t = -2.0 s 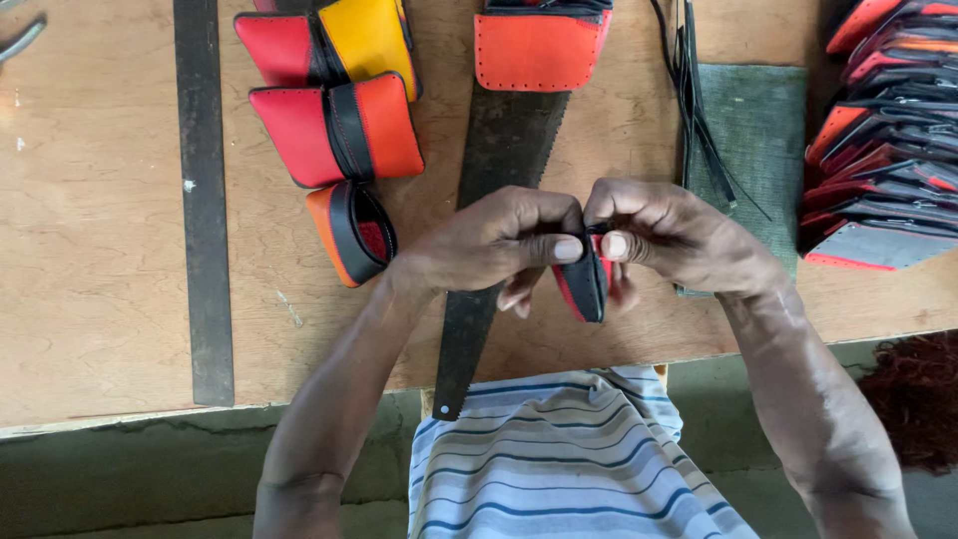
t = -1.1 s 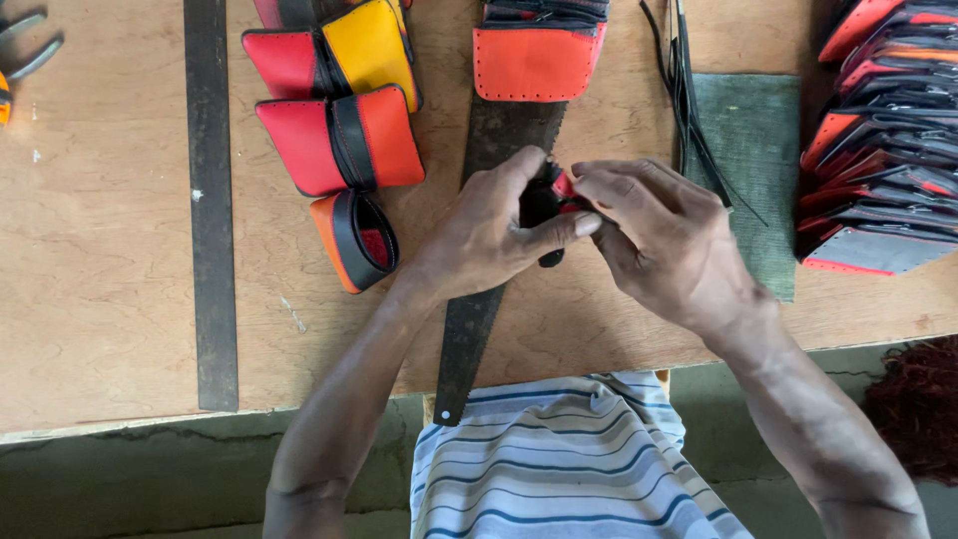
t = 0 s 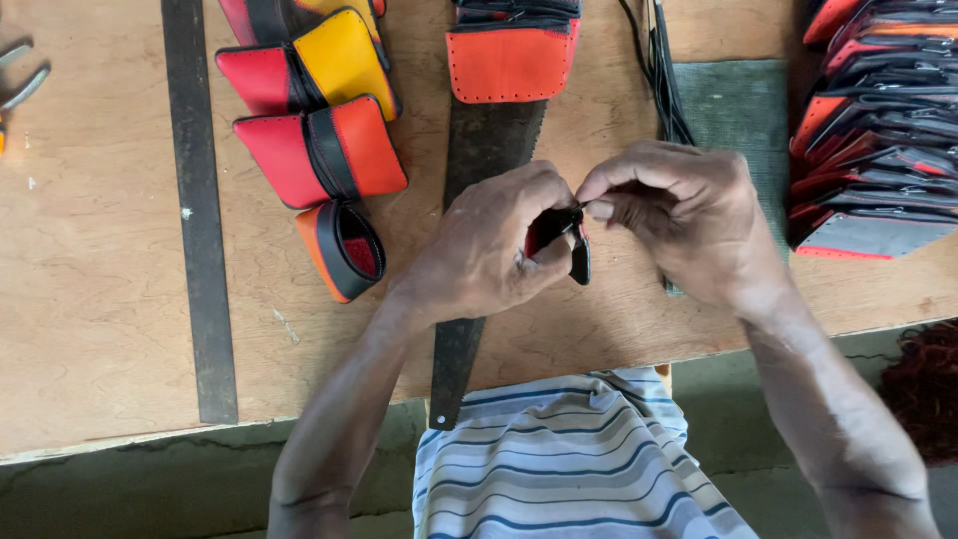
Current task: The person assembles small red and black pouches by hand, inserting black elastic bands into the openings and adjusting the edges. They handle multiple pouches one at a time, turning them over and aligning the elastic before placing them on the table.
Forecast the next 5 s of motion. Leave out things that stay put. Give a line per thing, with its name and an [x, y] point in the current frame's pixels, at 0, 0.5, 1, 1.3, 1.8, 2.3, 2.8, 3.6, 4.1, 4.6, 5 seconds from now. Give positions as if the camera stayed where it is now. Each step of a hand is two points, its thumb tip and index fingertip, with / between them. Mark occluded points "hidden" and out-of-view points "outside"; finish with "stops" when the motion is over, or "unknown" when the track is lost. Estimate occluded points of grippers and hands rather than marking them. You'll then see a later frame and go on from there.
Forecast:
red and black leather zip pouch: [563, 237] [566, 238] [555, 240] [545, 230] [548, 237] [546, 239] [547, 237] [550, 237] [550, 234] stops
left hand: [570, 246]/[561, 220] [572, 242]/[578, 215] [563, 254]/[558, 219] [543, 238]/[543, 204] [543, 228]/[554, 221] [547, 231]/[551, 226] [550, 237]/[549, 232] [558, 234]/[551, 215] [550, 239]/[568, 171] [553, 239]/[568, 152] [546, 230]/[558, 147]
right hand: [593, 204]/[585, 189] [604, 202]/[580, 201] [581, 251]/[569, 210] [573, 235]/[566, 214] [572, 234]/[571, 221] [570, 229]/[573, 229] [568, 238]/[579, 235] [566, 236]/[575, 237] [583, 243]/[573, 214] [575, 239]/[578, 218] [582, 234]/[577, 215]

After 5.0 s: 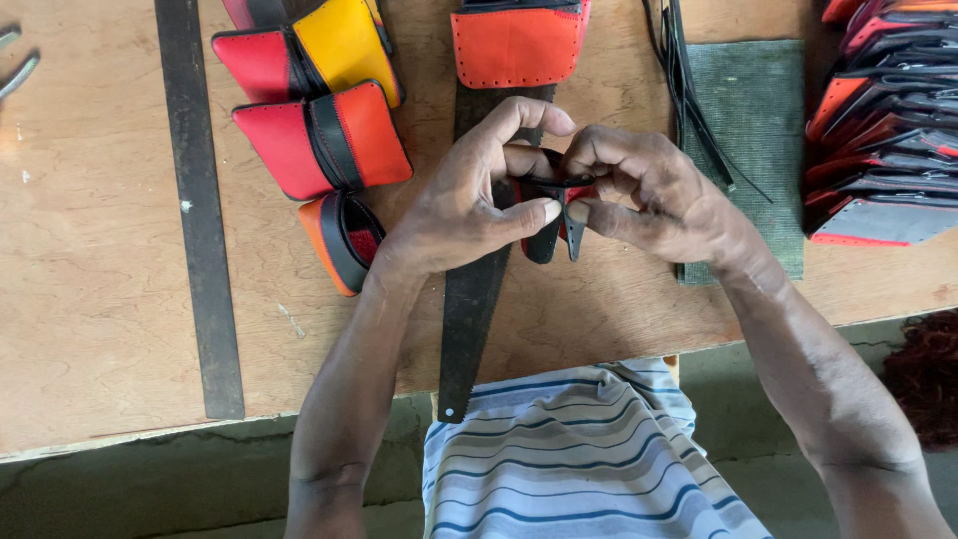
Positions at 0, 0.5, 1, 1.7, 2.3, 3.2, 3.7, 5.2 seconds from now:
red and black leather zip pouch: [551, 210] [552, 204] [549, 202] [550, 202] [547, 200] [538, 134] [564, 151] [562, 197]
left hand: [552, 212]/[564, 125] [555, 223]/[577, 119] [552, 214]/[573, 105] [543, 233]/[563, 103] [546, 232]/[562, 112] [498, 153]/[494, 67] [520, 144]/[519, 113] [556, 195]/[564, 193]
right hand: [589, 216]/[583, 196] [584, 208]/[584, 184] [585, 208]/[581, 182] [591, 224]/[575, 171] [583, 227]/[583, 173] [607, 123]/[625, 102] [603, 162]/[616, 144] [584, 202]/[579, 192]

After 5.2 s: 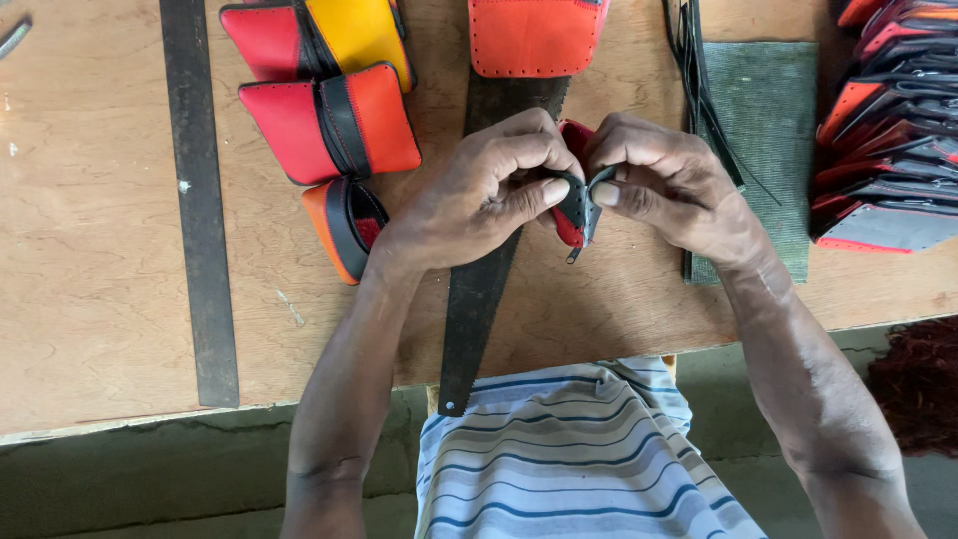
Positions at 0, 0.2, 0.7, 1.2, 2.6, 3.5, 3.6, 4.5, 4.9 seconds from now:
red and black leather zip pouch: [575, 192] [576, 190] [578, 191] [581, 200] [579, 162] [569, 226] [566, 224] [580, 224] [579, 222]
left hand: [569, 190]/[578, 188] [568, 193]/[571, 193] [562, 203]/[570, 195] [578, 218]/[577, 203] [571, 196]/[561, 195] [571, 207]/[567, 201] [566, 199]/[568, 201] [574, 222]/[575, 216] [571, 225]/[568, 215]
right hand: [596, 197]/[592, 187] [596, 208]/[593, 204] [595, 225]/[593, 203] [597, 217]/[595, 215] [619, 193]/[624, 117] [593, 213]/[587, 212] [591, 214]/[589, 199] [601, 222]/[611, 223] [598, 232]/[609, 225]

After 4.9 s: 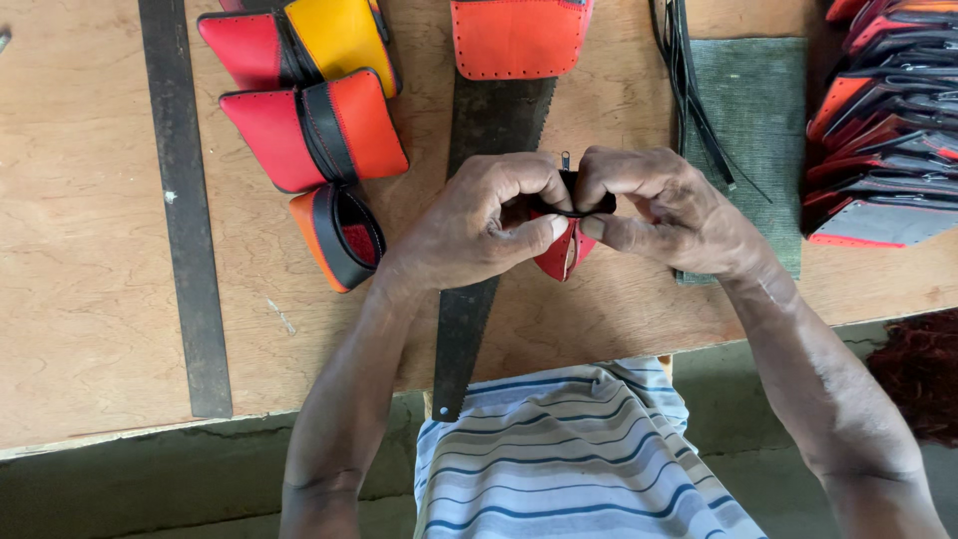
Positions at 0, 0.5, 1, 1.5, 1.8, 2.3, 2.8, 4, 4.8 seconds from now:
left hand: [561, 228]/[557, 217] [558, 217]/[552, 210] [558, 221]/[560, 177] [563, 211]/[563, 179] [563, 230]/[579, 182] [564, 230]/[575, 177] [558, 236]/[560, 179] [563, 242]/[557, 167] [557, 252]/[552, 175]
right hand: [588, 234]/[599, 226] [576, 224]/[589, 219] [583, 226]/[589, 213] [578, 233]/[576, 215] [589, 243]/[569, 212] [594, 235]/[563, 199] [588, 245]/[557, 193] [589, 249]/[571, 171] [579, 246]/[569, 206]

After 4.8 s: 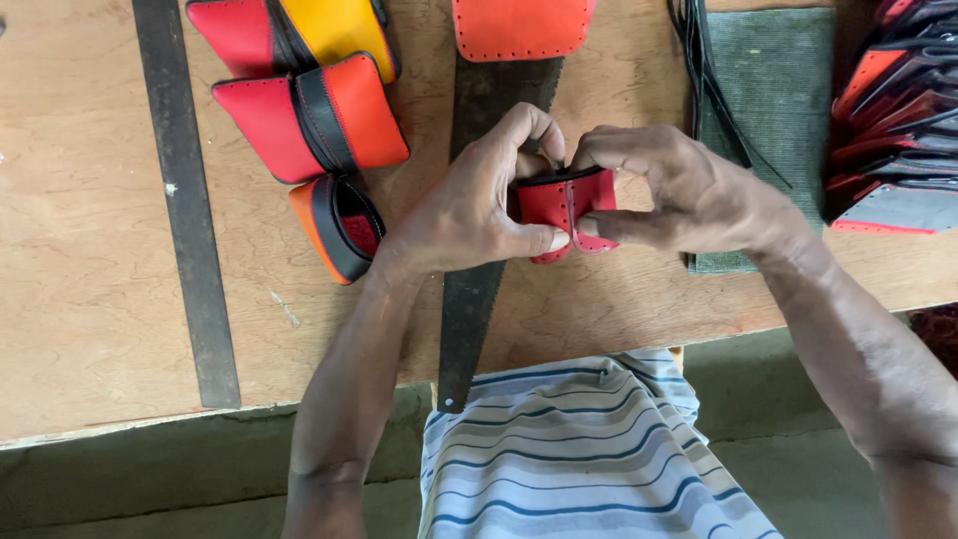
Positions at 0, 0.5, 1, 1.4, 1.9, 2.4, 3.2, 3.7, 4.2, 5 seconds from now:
red and black leather zip pouch: [567, 211] [566, 213] [570, 205] [565, 192] [584, 201] [591, 202] [585, 134] [580, 94] [577, 179] [572, 175]
left hand: [560, 242]/[554, 160] [568, 248]/[549, 166] [573, 242]/[548, 166] [557, 193]/[549, 135] [567, 199]/[554, 174] [545, 251]/[573, 164] [527, 155]/[495, 126] [481, 92]/[473, 85] [568, 190]/[559, 168] [555, 214]/[559, 198]
right hand: [584, 235]/[573, 193] [583, 252]/[584, 194] [577, 231]/[577, 192] [581, 191]/[589, 180] [586, 182]/[596, 179] [665, 209]/[664, 130] [656, 123]/[679, 86] [644, 106]/[639, 92] [606, 154]/[602, 148] [585, 209]/[594, 189]

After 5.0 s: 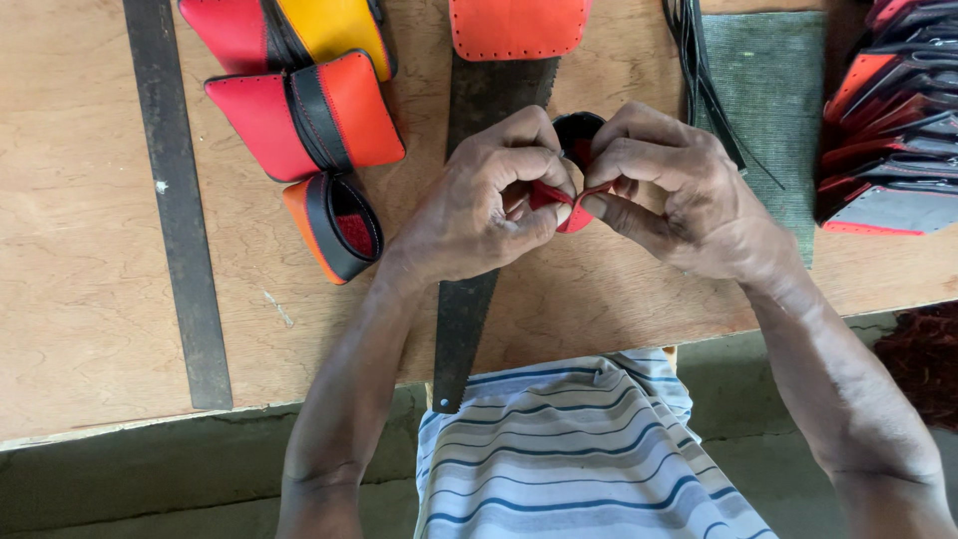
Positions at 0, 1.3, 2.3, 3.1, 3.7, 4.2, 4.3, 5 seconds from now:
red and black leather zip pouch: [573, 177] [575, 184] [573, 187] [566, 189] [559, 202] [567, 127] [572, 120] [562, 128]
left hand: [557, 215]/[561, 200] [562, 224]/[572, 210] [561, 233]/[568, 220] [546, 230]/[567, 206] [544, 172]/[518, 173] [506, 121]/[497, 113] [520, 135]/[519, 114] [551, 166]/[550, 122]
right hand: [585, 210]/[595, 191] [585, 234]/[592, 205] [583, 233]/[587, 209] [570, 245]/[579, 218] [596, 201]/[599, 177] [626, 122]/[614, 108] [627, 139]/[609, 94] [594, 151]/[604, 110]

